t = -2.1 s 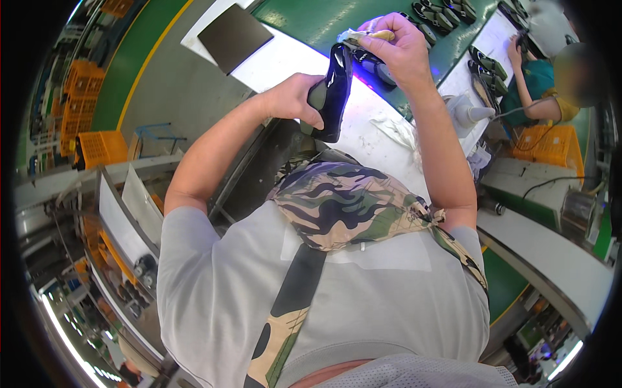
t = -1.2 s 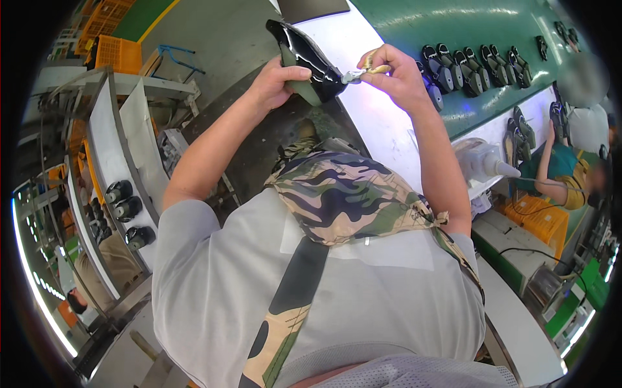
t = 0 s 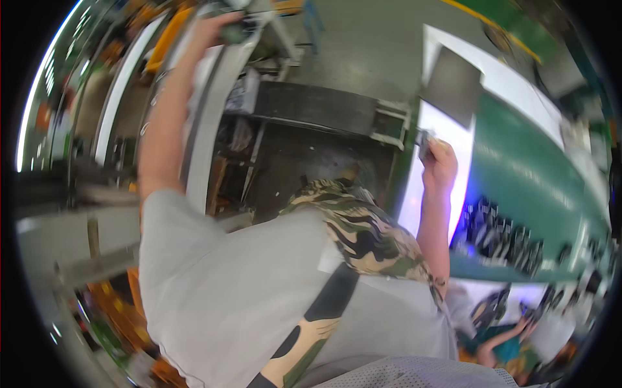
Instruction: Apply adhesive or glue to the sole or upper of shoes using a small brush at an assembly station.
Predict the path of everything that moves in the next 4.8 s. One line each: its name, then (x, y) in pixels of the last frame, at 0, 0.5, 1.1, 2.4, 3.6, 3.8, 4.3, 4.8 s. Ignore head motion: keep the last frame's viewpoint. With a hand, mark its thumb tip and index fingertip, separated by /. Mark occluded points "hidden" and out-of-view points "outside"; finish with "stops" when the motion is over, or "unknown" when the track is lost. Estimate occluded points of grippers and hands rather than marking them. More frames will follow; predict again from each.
small brush wrapped in white cloth: (428, 145) (448, 237) (415, 316) (426, 289) (437, 289) (435, 292) (477, 271) (493, 239)
glossy black shoe on a green last: (465, 218) (465, 218) (465, 218) (491, 230) (475, 195) (482, 190) (482, 225) (472, 229)
glossy black shoe on a green last: (479, 208) (479, 208) (479, 208) (509, 225) (494, 218) stops
left hand: (232, 22)/(233, 22) (387, 99)/(385, 94) (481, 206)/(479, 201) (482, 225)/(491, 235) (469, 199)/(467, 190) (474, 194)/(472, 194) (477, 232)/(498, 230) (476, 225)/(494, 226)
right hand: (430, 139)/(433, 138) (453, 238)/(453, 243) (420, 318)/(417, 321) (428, 291)/(425, 295) (435, 292)/(436, 293) (431, 294)/(428, 297) (476, 274)/(476, 277) (491, 242)/(495, 244)

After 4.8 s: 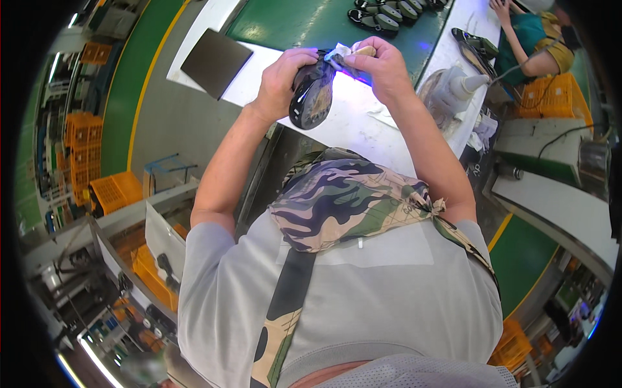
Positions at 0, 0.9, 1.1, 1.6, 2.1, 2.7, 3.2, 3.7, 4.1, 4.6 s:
small brush wrapped in white cloth: (348, 54) (263, 75) (243, 101) (236, 125) (218, 130) (245, 111) (279, 92) (368, 84) (434, 131) (433, 119)
glossy black shoe on a green last: (312, 92) (270, 118) (246, 127) (212, 145) (152, 165) (94, 271) hidden hidden hidden hidden
glossy black shoe on a green last: (373, 23) (373, 23) (373, 23) (373, 23) (373, 23) (373, 23) (373, 23) (373, 23) (365, 39) (359, 34)
left hand: (318, 80)/(314, 59) (270, 146)/(267, 115) (248, 146)/(249, 124) (206, 154)/(208, 140) (159, 177)/(141, 171) (85, 263)/(88, 267) (106, 276)/(119, 279) (187, 80)/(186, 88) (384, 28)/(373, 43) (357, 52)/(367, 42)
right hand: (349, 57)/(358, 51) (265, 77)/(275, 67) (247, 103)/(252, 92) (240, 128)/(242, 118) (213, 127)/(215, 121) (241, 104)/(243, 99) (279, 85)/(284, 84) (372, 80)/(376, 82) (436, 130)/(440, 133) (436, 119)/(439, 122)

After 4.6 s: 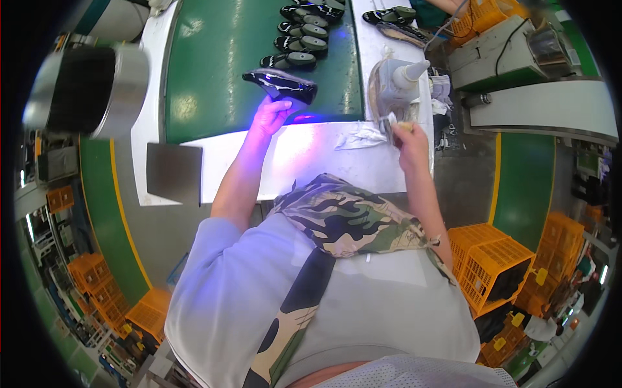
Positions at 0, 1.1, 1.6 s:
small brush wrapped in white cloth: (392, 126) (288, 98) (274, 118)
glossy black shoe on a green last: (281, 86) (278, 148) (279, 183)
left hand: (289, 103)/(291, 85) (287, 153)/(272, 129) (294, 189)/(286, 159)
right hand: (394, 125)/(398, 124) (289, 108)/(293, 96) (281, 120)/(287, 110)

